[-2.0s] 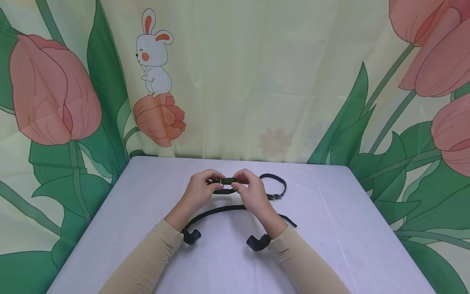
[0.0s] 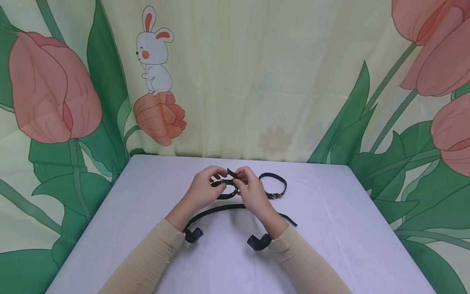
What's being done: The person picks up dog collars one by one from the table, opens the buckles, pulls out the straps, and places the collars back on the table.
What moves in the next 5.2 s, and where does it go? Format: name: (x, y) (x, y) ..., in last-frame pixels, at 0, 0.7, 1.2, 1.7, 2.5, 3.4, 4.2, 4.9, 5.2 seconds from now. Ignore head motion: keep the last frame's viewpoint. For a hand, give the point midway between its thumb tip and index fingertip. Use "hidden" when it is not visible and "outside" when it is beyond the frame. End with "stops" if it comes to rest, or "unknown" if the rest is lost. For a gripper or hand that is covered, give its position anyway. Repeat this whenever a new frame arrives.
right hand: (236, 178) (238, 179) (239, 178) (236, 180) (235, 180) (230, 182) (236, 185) (241, 186) (235, 187)

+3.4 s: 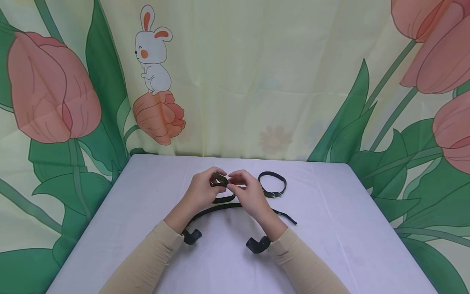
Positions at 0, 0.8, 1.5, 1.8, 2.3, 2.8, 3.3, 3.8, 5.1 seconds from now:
left hand: (228, 183) (225, 179) (220, 180) (223, 182) (229, 185) (223, 179) (217, 178) (212, 179) (187, 187)
right hand: (229, 181) (236, 184) (241, 185) (235, 185) (232, 185) (238, 182) (242, 181) (248, 180) (277, 189)

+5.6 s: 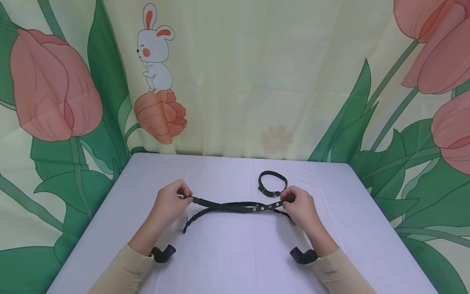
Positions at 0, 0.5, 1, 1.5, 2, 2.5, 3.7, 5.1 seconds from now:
left hand: (191, 199) (190, 213) (192, 223) (190, 209) (190, 210) (188, 201) (229, 181) (263, 185)
right hand: (286, 201) (290, 212) (289, 216) (288, 215) (286, 215) (287, 209) (290, 193) (281, 193)

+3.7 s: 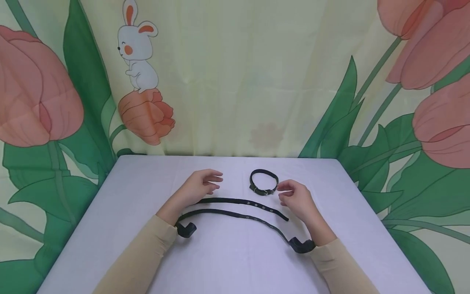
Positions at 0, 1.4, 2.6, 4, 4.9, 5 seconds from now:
black dog collar with metal buckle: (265, 171) (266, 171) (262, 174) (251, 191) (246, 196) (246, 196)
left hand: (220, 182) (255, 184) (256, 188) (252, 180) stops
right hand: (281, 191) (272, 191) (268, 189) (260, 180) (256, 182) (257, 182)

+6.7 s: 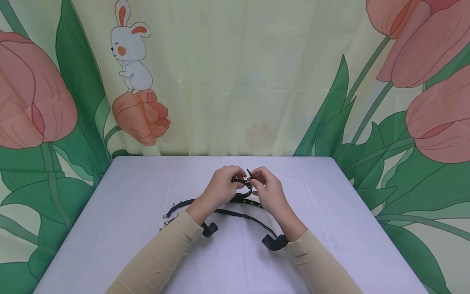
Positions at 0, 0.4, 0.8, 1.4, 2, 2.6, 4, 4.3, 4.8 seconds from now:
black dog collar with metal buckle: (239, 196) (238, 199) (235, 200) (235, 201) (234, 203) (233, 199) (234, 209) stops
left hand: (247, 182) (247, 184) (244, 185) (240, 188) (243, 183) (241, 181) (240, 185) (233, 181) (225, 178)
right hand: (252, 178) (254, 176) (253, 176) (249, 177) (245, 179) (246, 183) (245, 184) (250, 183) (255, 182)

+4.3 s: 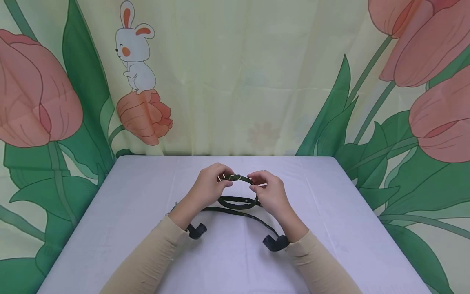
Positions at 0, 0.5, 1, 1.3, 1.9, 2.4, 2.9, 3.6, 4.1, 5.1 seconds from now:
black dog collar with metal buckle: (237, 206) (236, 205) (233, 204) (230, 208) (227, 208) (224, 217) (224, 220) (225, 218) (233, 221) (233, 221)
left hand: (235, 180) (227, 177) (214, 178) (207, 178) (193, 185) (180, 195) (174, 209) (173, 226) (174, 224) (179, 204)
right hand: (251, 182) (257, 181) (266, 180) (270, 183) (277, 194) (277, 207) (275, 226) (272, 227) (272, 224) (268, 215)

